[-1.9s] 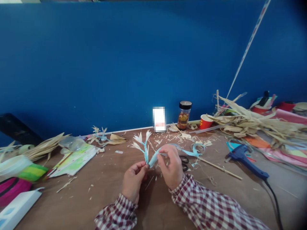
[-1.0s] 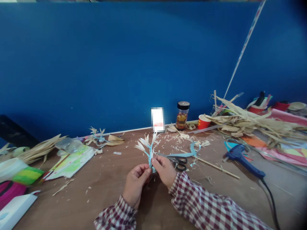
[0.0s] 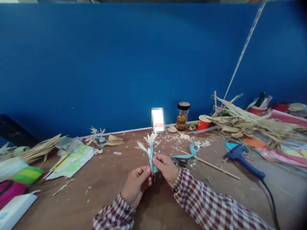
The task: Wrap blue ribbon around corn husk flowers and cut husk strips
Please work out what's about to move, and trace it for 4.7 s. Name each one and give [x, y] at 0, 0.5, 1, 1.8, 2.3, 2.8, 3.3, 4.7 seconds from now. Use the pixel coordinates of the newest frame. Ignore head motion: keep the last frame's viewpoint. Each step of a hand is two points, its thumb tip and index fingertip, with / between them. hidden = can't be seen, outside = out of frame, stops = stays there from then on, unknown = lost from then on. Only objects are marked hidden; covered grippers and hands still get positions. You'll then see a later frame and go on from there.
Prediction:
corn husk flower sprig: [151, 151] [149, 151] [143, 151] [144, 152] [141, 151] [144, 152] [141, 154] [141, 154]
left hand: [152, 169]/[153, 170] [154, 170]/[152, 174] [151, 167]/[150, 168] [149, 166]/[146, 164] [148, 166]/[145, 166] [149, 169]/[146, 168] [148, 167]/[148, 163] [149, 166]/[147, 164]
right hand: [152, 158]/[151, 164] [151, 160]/[149, 165] [151, 158]/[148, 164] [148, 167]/[149, 166] [149, 166]/[150, 166] [149, 169]/[151, 163] [150, 166]/[151, 166] [150, 166]/[149, 165]

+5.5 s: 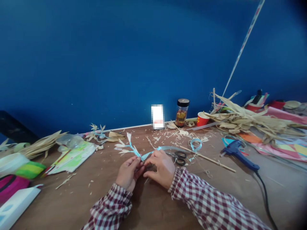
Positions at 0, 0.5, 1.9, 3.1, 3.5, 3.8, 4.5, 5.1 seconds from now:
corn husk flower sprig: [134, 149] [134, 151] [134, 150] [133, 148] [131, 149] [133, 149] [140, 149] [140, 148]
light blue ribbon: [166, 148] [165, 148] [166, 148] [164, 152] [169, 143] [171, 144] [177, 147] [177, 147]
left hand: [142, 158]/[141, 157] [142, 160]/[141, 159] [141, 159]/[140, 160] [141, 159]/[139, 160] [139, 158]/[137, 161] [141, 159]/[139, 161] [148, 161]/[146, 160] [145, 162]/[142, 158]
right hand: [143, 176]/[144, 166] [148, 167]/[147, 168] [170, 138]/[169, 146] [183, 143]/[179, 143] [200, 122]/[194, 120] unknown

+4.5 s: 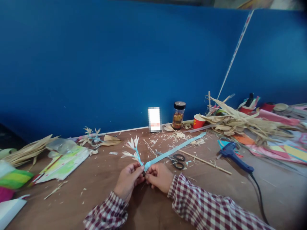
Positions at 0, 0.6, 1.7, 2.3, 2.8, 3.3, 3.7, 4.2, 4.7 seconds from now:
corn husk flower sprig: [137, 153] [136, 152] [139, 154] [139, 154] [139, 154] [140, 158] [143, 159] [139, 155] [131, 153]
blue hot glue gun: [232, 153] [232, 153] [233, 153] [245, 145] [263, 136] [219, 145] [178, 154] [166, 149] [165, 154]
left hand: [145, 166]/[143, 164] [141, 167]/[138, 163] [143, 170]/[141, 164] [142, 170]/[140, 165] [145, 169]/[141, 165] [145, 170]/[137, 157] [136, 171]/[136, 167] [141, 160]/[139, 165] [136, 161]/[135, 157]
right hand: [146, 176]/[146, 179] [146, 178]/[144, 179] [236, 160]/[240, 157] [251, 156]/[254, 153] [273, 150]/[273, 143] unknown

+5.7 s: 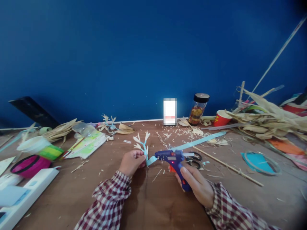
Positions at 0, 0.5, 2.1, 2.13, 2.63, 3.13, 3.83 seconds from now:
blue hot glue gun: [175, 160] [167, 166] [166, 167] [166, 167] [166, 167] [166, 167] [166, 163]
right hand: [181, 168]/[173, 173] [173, 173]/[169, 182] stops

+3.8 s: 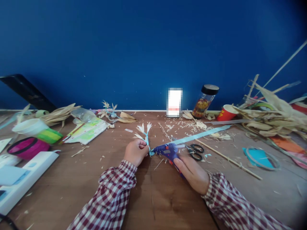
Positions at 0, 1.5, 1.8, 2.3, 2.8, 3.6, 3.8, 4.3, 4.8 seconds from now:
blue hot glue gun: [170, 153] [172, 152] [172, 154] [173, 152] [170, 153] [175, 151] [171, 155] [216, 149] [287, 163]
right hand: [176, 159]/[172, 164] [178, 159]/[174, 163] [177, 161]/[173, 163] [179, 159]/[174, 163] [177, 159]/[173, 163] [179, 158]/[177, 166] [178, 160]/[175, 165] [219, 163]/[215, 156] [286, 173]/[286, 173]

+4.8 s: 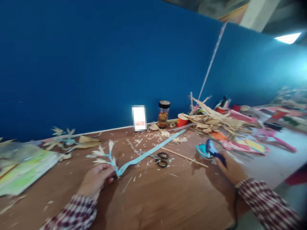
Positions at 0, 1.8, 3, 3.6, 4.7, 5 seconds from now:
corn husk flower sprig: hidden [110, 159] [103, 160] [111, 152] [116, 156] [118, 156]
right hand: [215, 157]/[216, 157] [209, 166]/[207, 160] [120, 173]/[122, 176] [124, 165]/[122, 172] [127, 166]/[127, 173] [127, 167]/[127, 174]

